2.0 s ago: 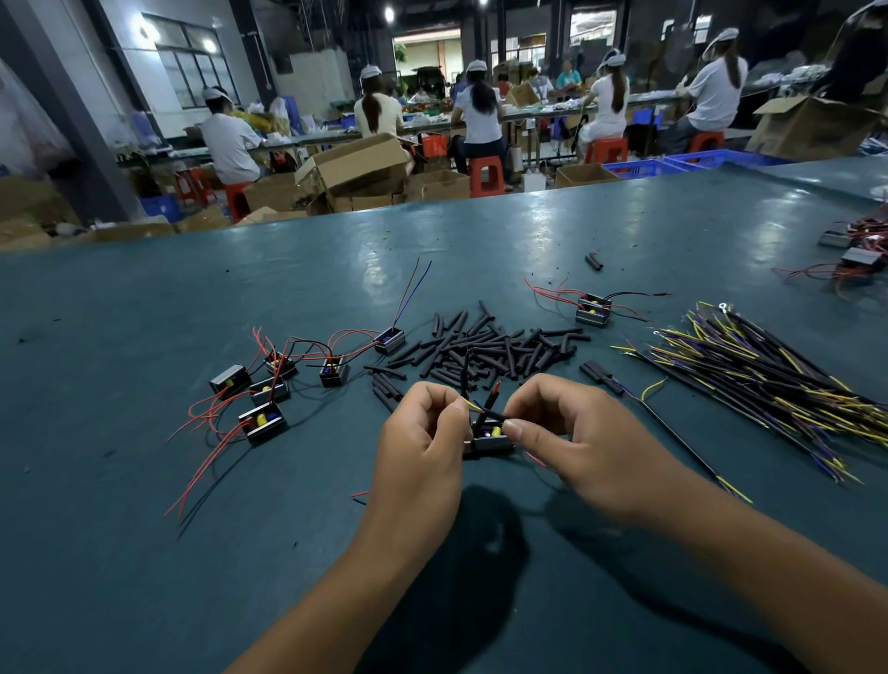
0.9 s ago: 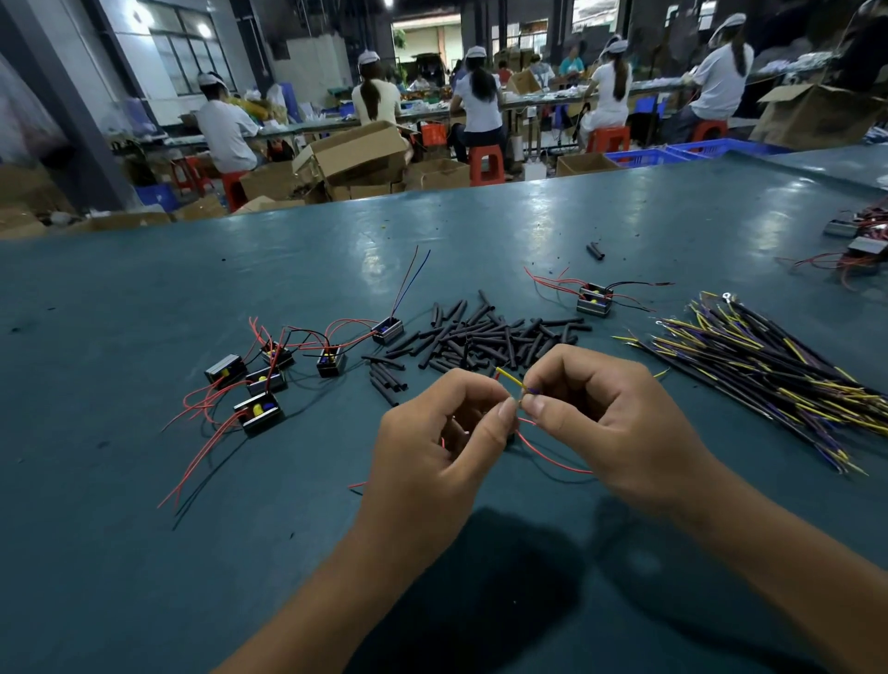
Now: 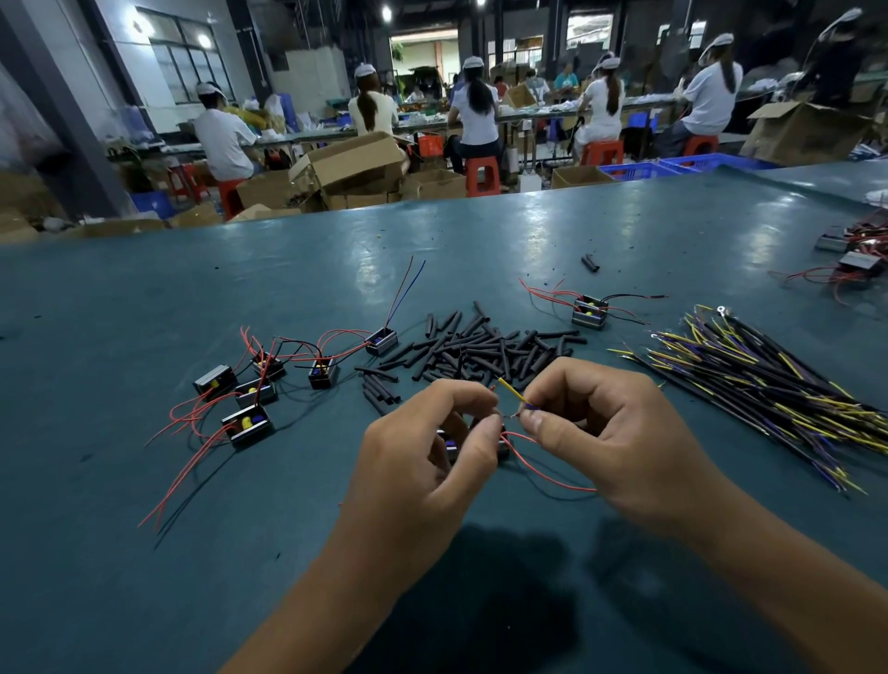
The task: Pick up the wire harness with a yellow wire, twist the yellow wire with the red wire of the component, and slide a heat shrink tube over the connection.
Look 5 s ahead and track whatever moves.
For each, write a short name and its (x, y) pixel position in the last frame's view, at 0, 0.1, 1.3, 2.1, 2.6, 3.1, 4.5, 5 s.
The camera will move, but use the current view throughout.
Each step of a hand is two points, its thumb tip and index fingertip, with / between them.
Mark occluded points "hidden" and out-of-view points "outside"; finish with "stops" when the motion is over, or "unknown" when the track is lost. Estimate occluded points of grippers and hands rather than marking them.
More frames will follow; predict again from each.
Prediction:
black wire harness with yellow wire: (522, 399) (517, 401) (534, 382) (515, 407) (527, 388) (522, 408) (511, 412) (517, 403)
left hand: (495, 416)/(502, 408) (512, 417)/(508, 405) (475, 407)/(480, 393) (511, 425)/(509, 441) (498, 418)/(499, 399) (503, 416)/(504, 428) (496, 410)/(495, 410) (498, 421)/(502, 433)
right hand: (519, 419)/(526, 428) (515, 423)/(519, 432) (536, 405)/(543, 415) (517, 424)/(525, 430) (529, 409)/(533, 418) (508, 445)/(528, 437) (517, 432)/(517, 432) (528, 422)/(522, 424)

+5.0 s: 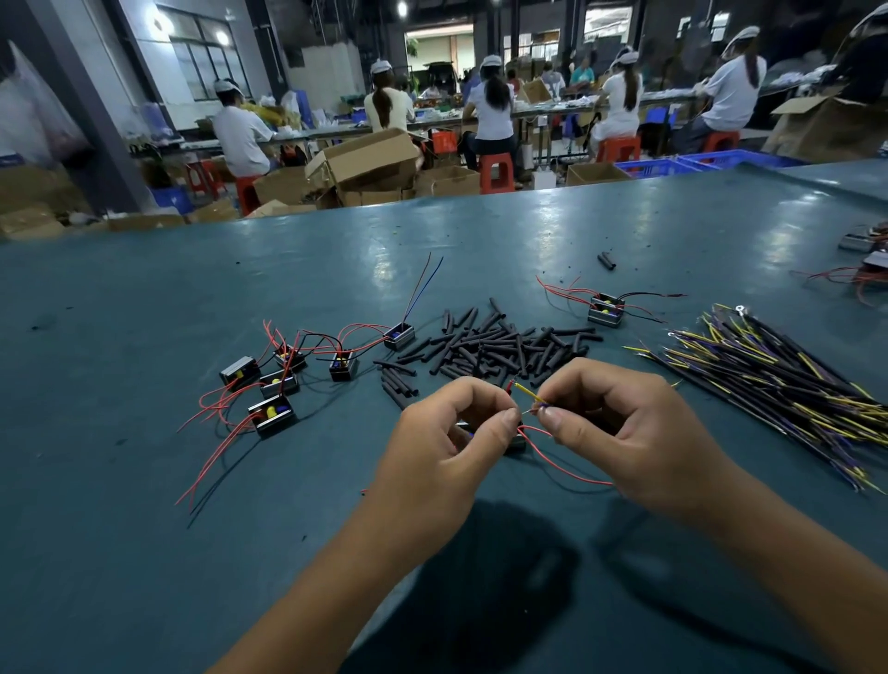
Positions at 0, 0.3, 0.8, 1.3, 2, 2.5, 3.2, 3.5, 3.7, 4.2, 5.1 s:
black wire harness with yellow wire: (534, 397) (531, 395) (531, 399) (523, 409) (569, 355) (530, 400) (548, 386) (543, 399) (537, 406) (541, 393) (539, 428)
left hand: (515, 415)/(520, 426) (539, 426)/(519, 412) (519, 404)/(526, 406) (516, 425)/(513, 441) (507, 416)/(513, 414) (512, 402)/(514, 408) (519, 412)/(511, 390) (516, 412)/(518, 410) (510, 420)/(517, 430) (517, 416)/(522, 408) (523, 444)/(531, 451)
right hand: (545, 416)/(539, 418) (548, 405)/(532, 403) (536, 413)/(529, 409) (526, 418)/(527, 422) (570, 375)/(570, 384) (525, 415)/(529, 423) (543, 400)/(551, 412) (524, 415)/(542, 432) (531, 421)/(538, 434) (531, 402)/(545, 422) (533, 443)/(537, 445)

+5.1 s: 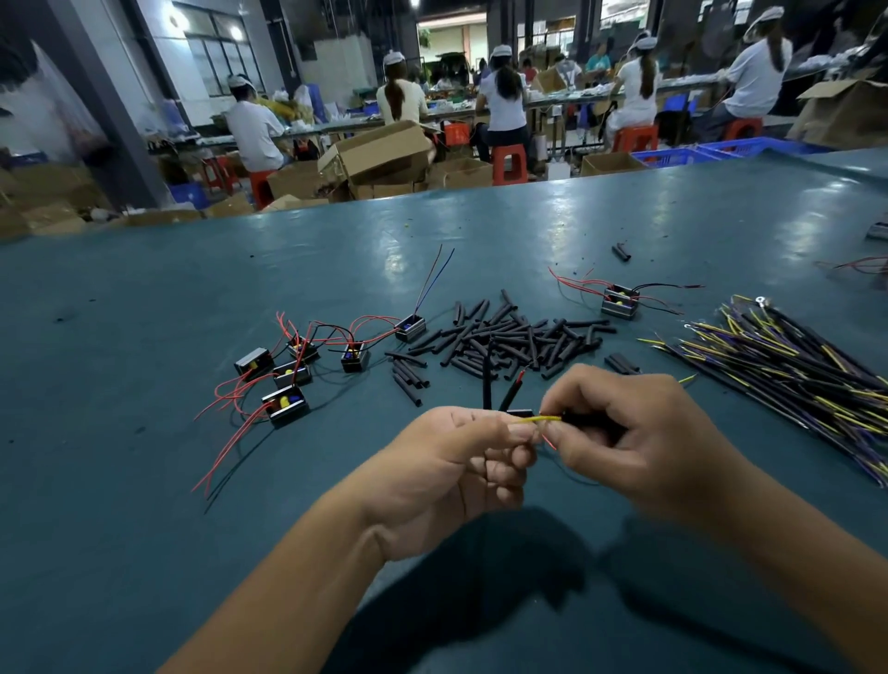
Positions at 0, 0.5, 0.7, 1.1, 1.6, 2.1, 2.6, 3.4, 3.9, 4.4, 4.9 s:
black wire harness with yellow wire: (552, 418) (558, 398) (555, 399) (549, 397) (563, 376) (558, 392) (559, 398) (561, 389) (565, 375) (562, 379) (559, 382)
left hand: (535, 434)/(544, 441) (533, 411)/(546, 400) (523, 404)/(527, 408) (526, 420)/(534, 433) (528, 409)/(531, 401) (534, 399)/(533, 409) (541, 421)/(549, 426) (530, 400)/(529, 410) (524, 400)/(534, 402) stops
right hand: (546, 432)/(550, 435) (552, 411)/(579, 426) (552, 413)/(590, 419) (535, 409)/(552, 425) (556, 389)/(571, 407) (552, 407)/(590, 415) (551, 408)/(562, 421) (553, 404)/(598, 422) (556, 390)/(573, 406) (553, 396)/(578, 414) (547, 397)/(572, 415)

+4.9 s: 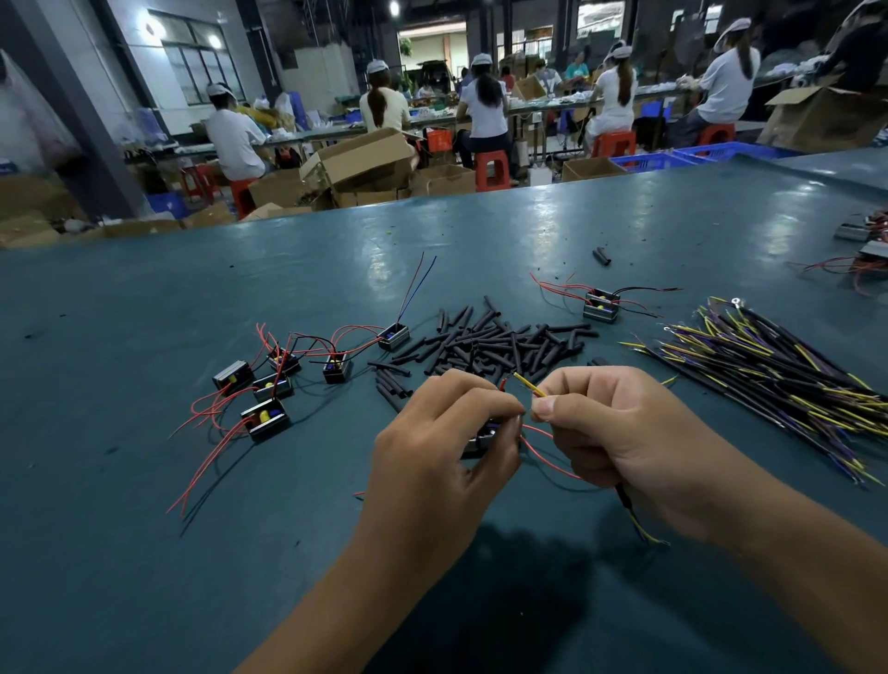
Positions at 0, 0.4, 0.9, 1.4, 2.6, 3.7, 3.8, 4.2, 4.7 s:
black wire harness with yellow wire: (537, 392) (532, 417) (537, 395) (530, 402) (527, 400) stops
left hand: (505, 410)/(511, 412) (512, 450)/(517, 457) (512, 405)/(516, 404) (516, 417)/(516, 441) (515, 413)/(516, 434) (499, 409)/(500, 417) (498, 409)/(498, 417) (483, 419)/(483, 427) (497, 406)/(495, 412)
right hand: (526, 408)/(550, 427) (523, 432)/(530, 441) (529, 408)/(548, 427) (527, 413)/(532, 427) (527, 411)/(524, 416) (531, 405)/(529, 414) stops

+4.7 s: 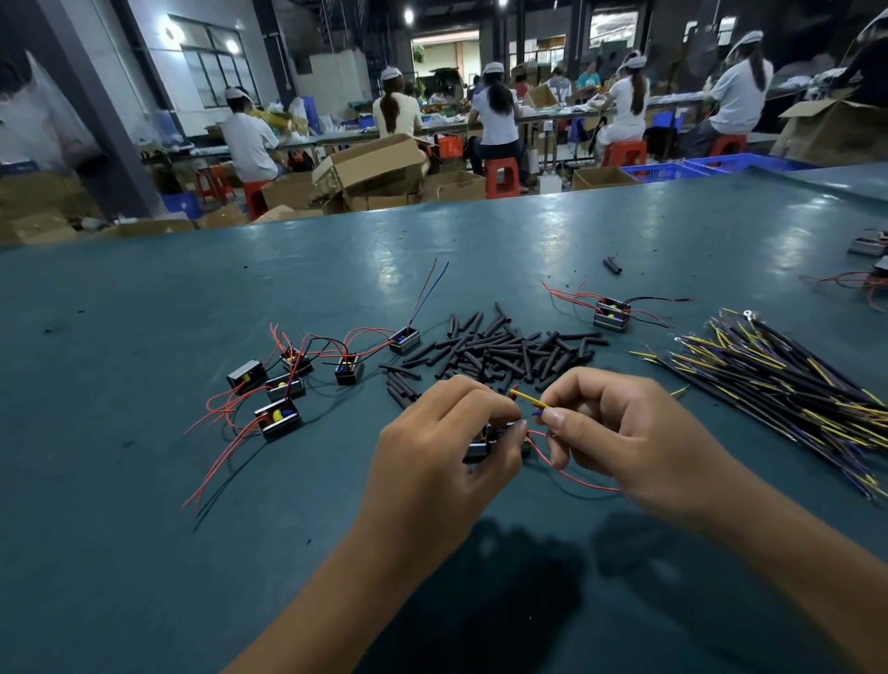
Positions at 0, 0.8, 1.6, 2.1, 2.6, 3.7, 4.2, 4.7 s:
black wire harness with yellow wire: (540, 404) (537, 406) (571, 372) (565, 373) (541, 399) (547, 396) (541, 397) (561, 394)
left hand: (510, 413)/(507, 419) (536, 425)/(531, 414) (452, 369)/(452, 412) (491, 409)/(490, 397) (493, 399)/(513, 377) (498, 409)/(499, 385) (508, 413)/(512, 390) (513, 410)/(503, 376)
right hand: (543, 412)/(544, 427) (540, 417)/(537, 432) (575, 375)/(583, 374) (574, 375)/(573, 384) (549, 405)/(546, 409) (555, 402)/(555, 381) (550, 409)/(538, 398) (559, 403)/(562, 399)

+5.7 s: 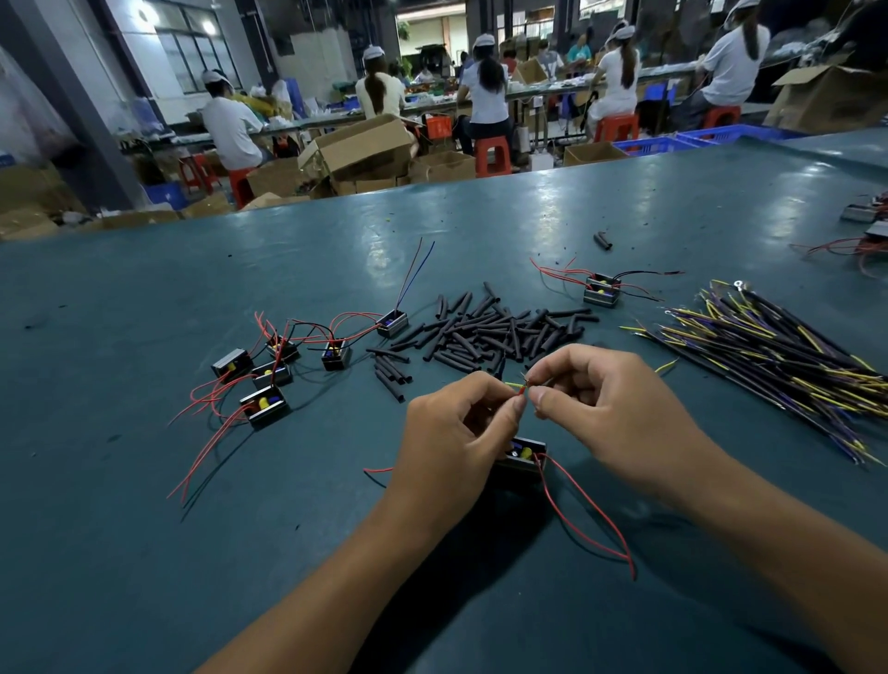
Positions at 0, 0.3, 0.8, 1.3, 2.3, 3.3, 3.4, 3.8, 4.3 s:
black wire harness with yellow wire: (526, 388) (519, 391) hidden hidden hidden (499, 411) (499, 409) (497, 412) (493, 415)
paired black component with red wires and sleeves: (513, 454) (512, 455) (514, 456) (511, 455) (505, 458) (498, 457) stops
left hand: (521, 398)/(520, 411) (518, 396)/(520, 410) (515, 407)/(524, 408) (516, 407)/(526, 406) (508, 391)/(494, 400) (468, 396)/(483, 386) (475, 409)/(484, 387) (489, 397)/(481, 399) (487, 411)/(487, 435)
right hand: (528, 391)/(529, 387) (519, 391)/(525, 391) (520, 393)/(522, 399) (518, 396)/(520, 400) (514, 410)/(510, 409) (505, 413)/(506, 413) (507, 413)/(508, 414) (504, 420)/(501, 418) (499, 423)/(499, 420)

